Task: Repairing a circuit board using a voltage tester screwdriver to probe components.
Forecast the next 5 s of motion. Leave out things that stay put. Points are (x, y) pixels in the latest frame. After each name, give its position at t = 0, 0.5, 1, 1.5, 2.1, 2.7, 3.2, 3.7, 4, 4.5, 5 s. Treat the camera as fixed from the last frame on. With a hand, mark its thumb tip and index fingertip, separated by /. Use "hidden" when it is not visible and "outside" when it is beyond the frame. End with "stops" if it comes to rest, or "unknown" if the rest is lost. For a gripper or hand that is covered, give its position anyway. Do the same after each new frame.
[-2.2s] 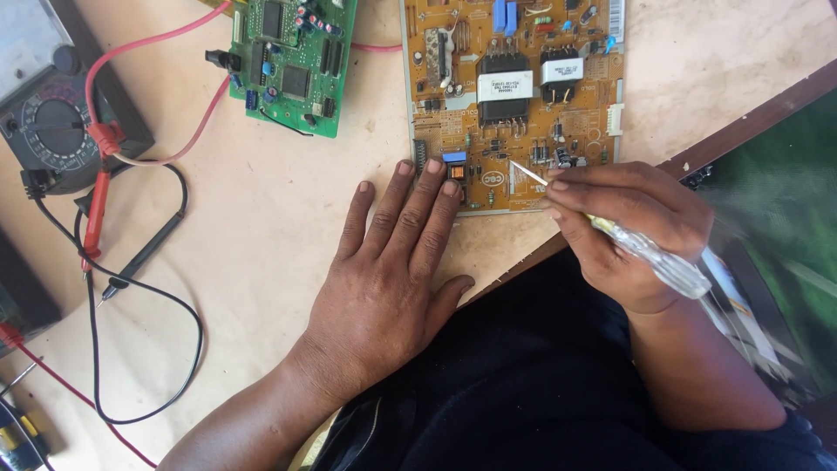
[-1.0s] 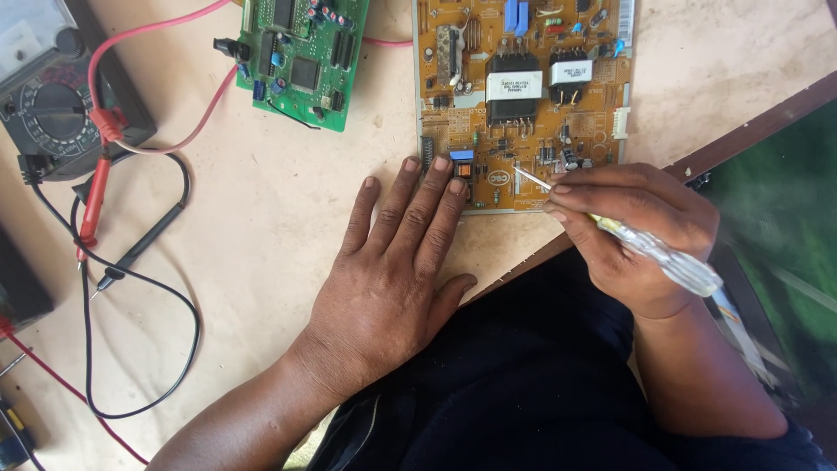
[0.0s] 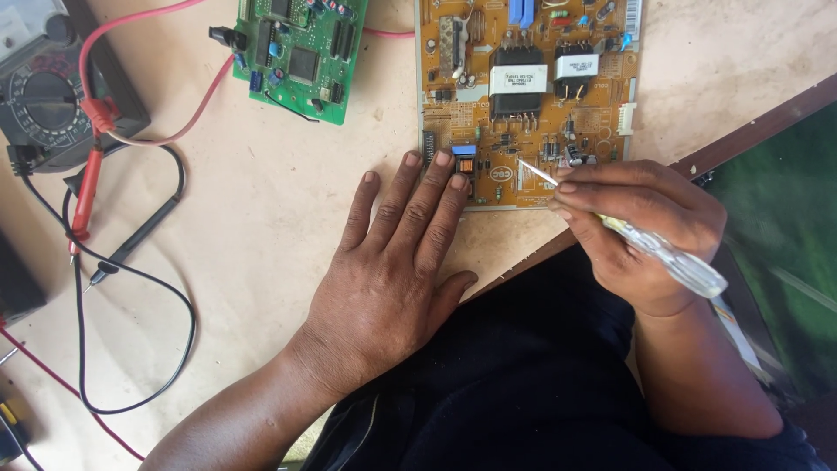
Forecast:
clear-handled voltage tester screwdriver: (628, 230) (626, 226) (627, 231) (636, 229) (649, 227) (625, 258) (602, 268) (597, 267) (592, 264) (583, 273) (752, 292)
right hand: (550, 201)/(568, 193) (547, 196)/(569, 191) (546, 210)/(562, 200) (552, 207)/(572, 197) (563, 212)/(585, 200) (559, 211)/(578, 211) (550, 219)/(554, 227) (553, 224)/(552, 224) (547, 219)/(546, 224) (545, 250)/(539, 226) (675, 273)/(688, 219)

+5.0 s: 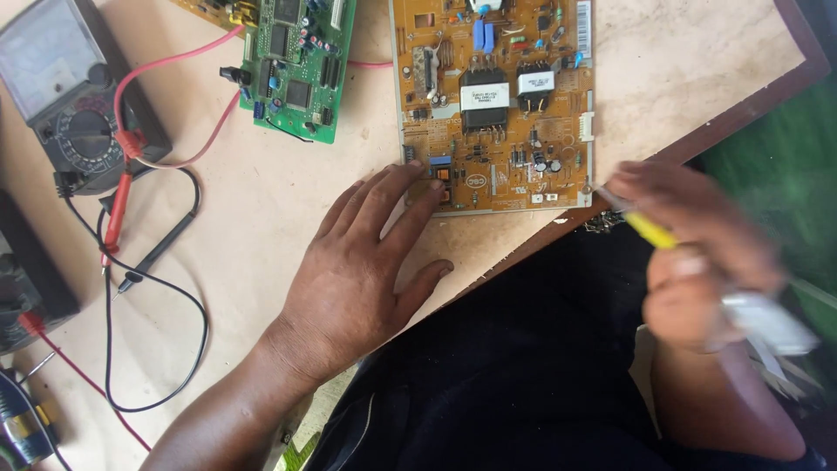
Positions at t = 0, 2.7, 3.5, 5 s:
clear-handled voltage tester screwdriver: (706, 275) outside (701, 170) (630, 120)
brown power supply circuit board: (494, 79) outside (540, 50) (516, 76)
left hand: (450, 262)/(436, 184) outside (401, 89)/outside (410, 137)/(438, 70)
right hand: (641, 264)/(639, 208) outside (621, 195)/(626, 111) (554, 127)/(571, 100)

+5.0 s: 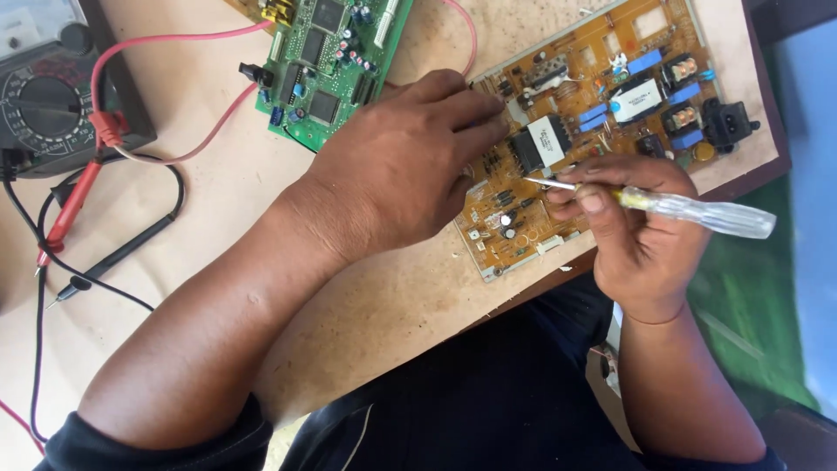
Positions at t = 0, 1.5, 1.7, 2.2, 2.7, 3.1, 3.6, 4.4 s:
clear-handled voltage tester screwdriver: (654, 203) (621, 252) (623, 252) (624, 249) (617, 252) (611, 246) (626, 246) (622, 242)
left hand: (456, 174)/(498, 122) (454, 202)/(502, 139) (453, 198)/(500, 140) (457, 202)/(497, 144) (458, 201)/(498, 147) (454, 189)/(495, 145) (454, 190)/(496, 143) (453, 193)/(497, 138)
right hand: (589, 194)/(604, 176) (551, 228)/(569, 218) (552, 228)/(570, 216) (553, 229)/(569, 217) (548, 229)/(561, 216) (545, 223)/(562, 211) (555, 226)/(572, 213) (553, 224)/(568, 212)

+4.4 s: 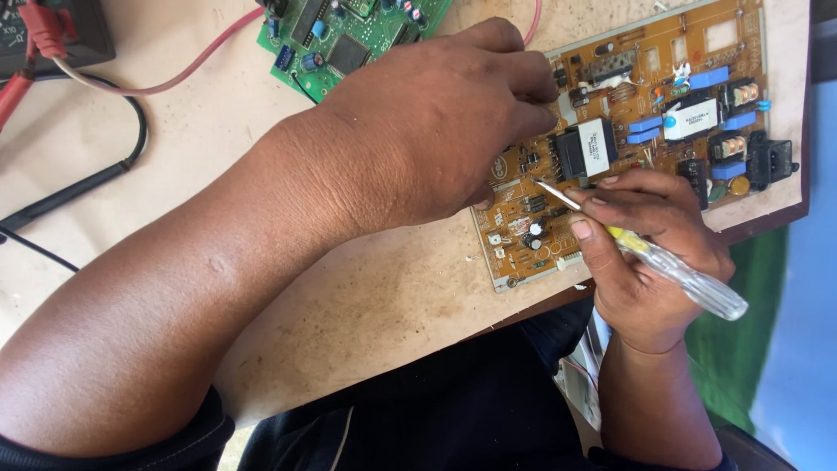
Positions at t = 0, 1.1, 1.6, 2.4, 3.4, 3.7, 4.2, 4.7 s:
clear-handled voltage tester screwdriver: (646, 251) (636, 258) (630, 261) (647, 247) (651, 251) (650, 250) stops
left hand: (473, 171)/(538, 116) (476, 154)/(537, 119) (478, 153)/(536, 118) (481, 151)/(536, 117) (474, 159)/(533, 118) (479, 155)/(531, 121) (478, 157)/(529, 120) (481, 151)/(527, 123)

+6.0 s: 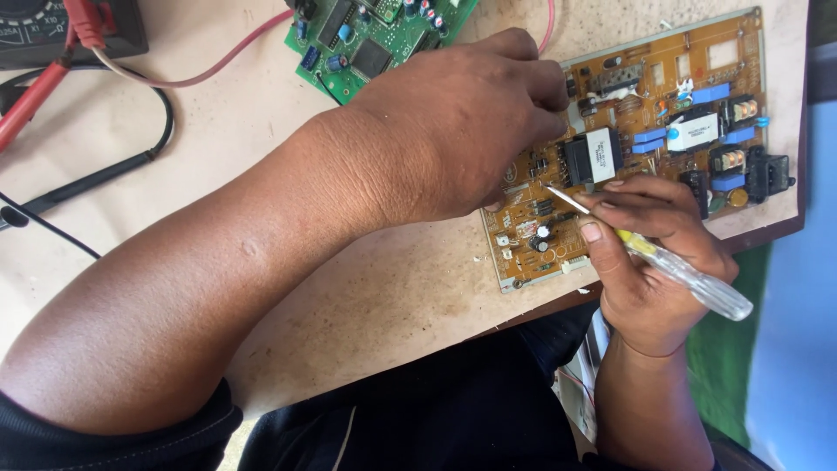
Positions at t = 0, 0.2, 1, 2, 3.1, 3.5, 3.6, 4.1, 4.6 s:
clear-handled voltage tester screwdriver: (651, 253) (660, 257) (657, 261) (662, 262) (655, 261) (658, 257) (667, 260) (660, 255) (673, 247)
left hand: (499, 151)/(541, 130) (488, 164)/(540, 128) (485, 177)/(546, 124) (487, 177)/(548, 126) (487, 173)/(550, 123) (482, 184)/(549, 122) (482, 185)/(551, 121) (478, 176)/(560, 114) (480, 173)/(561, 113)
right hand: (580, 221)/(605, 217) (587, 224)/(612, 221) (588, 224)/(615, 226) (593, 225)/(620, 224) (586, 224)/(615, 227) (591, 219)/(618, 221) (592, 217)/(619, 220) (591, 219)/(620, 215) (604, 212)/(635, 210)

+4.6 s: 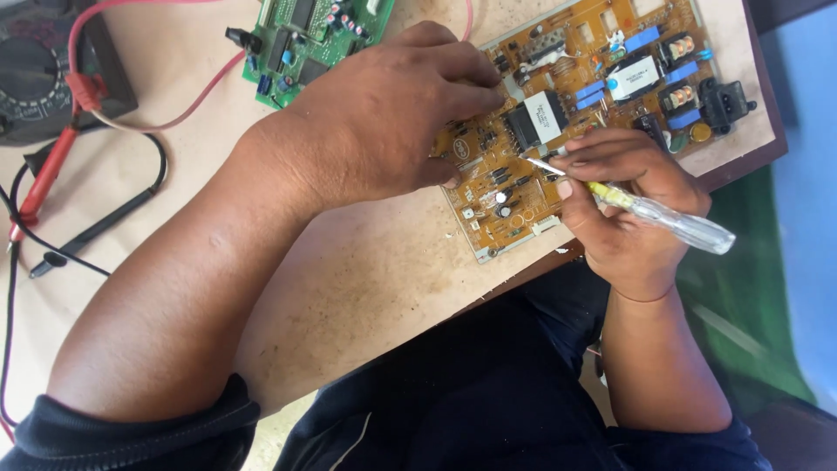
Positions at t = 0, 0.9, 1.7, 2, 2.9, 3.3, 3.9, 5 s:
clear-handled voltage tester screwdriver: (632, 204) (678, 123) (683, 118) (673, 101) (649, 116) (574, 106) (604, 69) (601, 97)
left hand: (434, 167)/(493, 97) (486, 275)/(484, 200) (530, 231)/(501, 243) (769, 127)/(781, 5) (653, 140)/(665, 129) (515, 34)/(475, 10) (451, 142)/(511, 52) (511, 224)/(490, 226)
right hand: (561, 183)/(586, 174) (594, 133)/(608, 105) (596, 147)/(628, 118) (578, 156)/(588, 130) (562, 153)/(579, 169) (518, 120)/(628, 21) (512, 128)/(631, 9) (511, 127)/(530, 105)

